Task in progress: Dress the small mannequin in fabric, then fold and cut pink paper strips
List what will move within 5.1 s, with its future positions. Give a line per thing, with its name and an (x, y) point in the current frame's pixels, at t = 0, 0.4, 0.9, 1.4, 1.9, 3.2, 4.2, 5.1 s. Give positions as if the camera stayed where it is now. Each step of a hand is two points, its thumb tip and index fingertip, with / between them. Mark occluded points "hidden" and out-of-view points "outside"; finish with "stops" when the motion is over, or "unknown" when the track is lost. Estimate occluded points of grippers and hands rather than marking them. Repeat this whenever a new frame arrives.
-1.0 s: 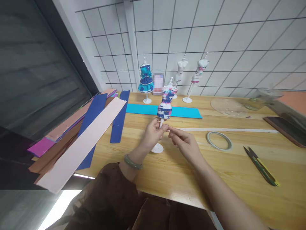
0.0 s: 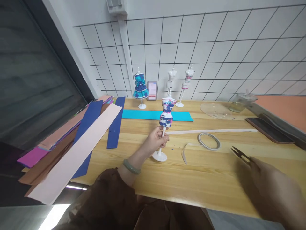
small mannequin in floral fabric: (166, 120) (170, 122) (170, 121) (172, 121) (173, 122) (173, 124) (172, 123) (179, 130)
yellow and black thread snips: (247, 159) (180, 149) (178, 147) (179, 147) (179, 146) (180, 147) hidden (244, 159)
left hand: (172, 136)/(168, 130) (171, 136)/(169, 135) (171, 136)/(171, 135) (172, 136)/(173, 137) (172, 138)/(173, 137) (173, 137)/(172, 137) (173, 136)/(174, 135) (172, 138)/(173, 138)
right hand: (244, 164)/(242, 165) (180, 150)/(178, 147) (179, 143)/(172, 144) (181, 142)/(174, 147) stops

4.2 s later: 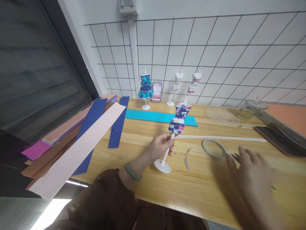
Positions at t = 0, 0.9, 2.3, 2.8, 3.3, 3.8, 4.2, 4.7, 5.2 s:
small mannequin in floral fabric: (176, 127) (184, 134) (178, 137) (178, 138) (179, 139) (181, 137) (184, 137) (187, 140) (185, 139)
left hand: (177, 141)/(178, 140) (176, 142)/(177, 142) (172, 140)/(171, 144) (170, 134)/(169, 142) (175, 141)/(172, 146) (174, 134)/(173, 141) (170, 130)/(168, 136) (164, 129)/(170, 136) (177, 137)/(174, 138)

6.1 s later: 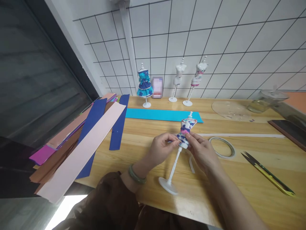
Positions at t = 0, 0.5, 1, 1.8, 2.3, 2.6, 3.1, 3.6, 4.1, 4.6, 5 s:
narrow floral fabric strip: (174, 140) (172, 135) (177, 139) (178, 146) (179, 138) (176, 139) (172, 141) (174, 141) (171, 136) (170, 134) (169, 138)
left hand: (180, 143)/(177, 144) (168, 131)/(165, 133) (176, 139)/(173, 133) (180, 146)/(183, 148) (181, 145)/(186, 145) (180, 145)/(184, 147) (179, 142)/(182, 140) (177, 142)/(180, 144) (172, 134)/(172, 136) (165, 127)/(167, 130) (178, 139)/(175, 139)
right hand: (186, 134)/(181, 133) (191, 133)/(185, 134) (194, 131)/(191, 130) (184, 135)/(183, 131) (186, 135)/(187, 131) (186, 135)/(189, 130) (188, 134)/(192, 130) (187, 135)/(191, 131) (193, 133)/(192, 131) (195, 132)/(195, 128) (191, 134)/(192, 128)

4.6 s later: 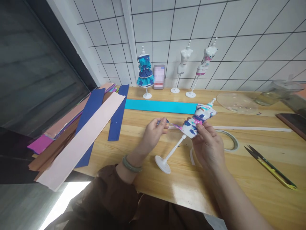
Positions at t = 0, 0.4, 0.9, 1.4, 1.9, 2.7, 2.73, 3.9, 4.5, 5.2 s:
small mannequin in floral fabric: (190, 128) (186, 129) (188, 129) (198, 131) (210, 120) (172, 94) (171, 95) (170, 101) stops
narrow floral fabric strip: (171, 125) (170, 130) (171, 129) (171, 129) (162, 128) (151, 116) (151, 117) (162, 123) (170, 132) (179, 143)
long thin pale pink strip: (237, 128) (237, 128) (237, 128) (225, 121) (222, 122) stops
left hand: (166, 118)/(168, 122) (180, 130)/(177, 131) (176, 129)/(175, 130) (174, 128)/(171, 128) (163, 125)/(163, 123) (158, 119)/(153, 113) (159, 119)/(153, 113) (170, 128)/(165, 122) (182, 150)/(180, 133) (182, 141)/(182, 142)
right hand: (199, 124)/(199, 119) (194, 126)/(195, 120) (198, 125)/(193, 119) (209, 125)/(201, 121) (222, 116)/(218, 109) (175, 94)/(179, 84) (174, 95)/(177, 86) (177, 134)/(176, 123) (179, 149)/(176, 150) (184, 146)/(177, 139)

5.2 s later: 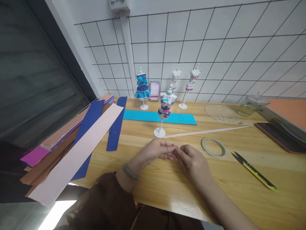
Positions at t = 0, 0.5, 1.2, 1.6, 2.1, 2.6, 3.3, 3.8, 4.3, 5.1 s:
small mannequin in floral fabric: (164, 113) (164, 113) (164, 113) (164, 113) (165, 113) (162, 112) (161, 128) (160, 130) (160, 130) (162, 131)
yellow and black thread snips: (254, 171) (254, 171) (254, 171) (254, 171) (253, 167) (252, 163) (178, 132) (174, 134) (173, 133) (171, 131)
left hand: (176, 148)/(177, 150) (180, 153)/(178, 143) (180, 154)/(176, 153) (171, 150)/(172, 148) (175, 117)/(158, 105) (168, 117)/(166, 108) (170, 133)/(175, 121) (170, 135)/(175, 124) (171, 135)/(174, 126) (171, 135)/(174, 130)
right hand: (178, 154)/(172, 147) (180, 153)/(175, 143) (179, 156)/(176, 152) (180, 158)/(178, 159) (230, 154)/(230, 152) (248, 162)/(244, 158) (180, 131)/(174, 132) (172, 124)/(166, 127) (171, 125)/(168, 130) (172, 126)/(170, 131)

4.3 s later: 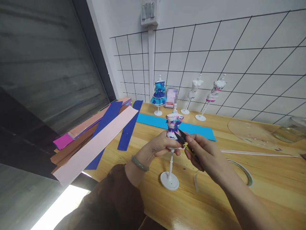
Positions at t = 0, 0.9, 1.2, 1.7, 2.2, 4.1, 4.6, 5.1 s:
small mannequin in floral fabric: (173, 140) (175, 141) (174, 140) (174, 141) (174, 140) (174, 147) (184, 153) (193, 151)
yellow and black thread snips: (187, 146) (185, 142) (183, 143) (184, 142) (184, 142) hidden outside outside
left hand: (184, 147)/(189, 138) (184, 147)/(187, 142) (182, 146)/(188, 139) (184, 147)/(183, 142) (184, 147)/(187, 140) (177, 140)/(188, 146) (188, 151)/(191, 153) unknown

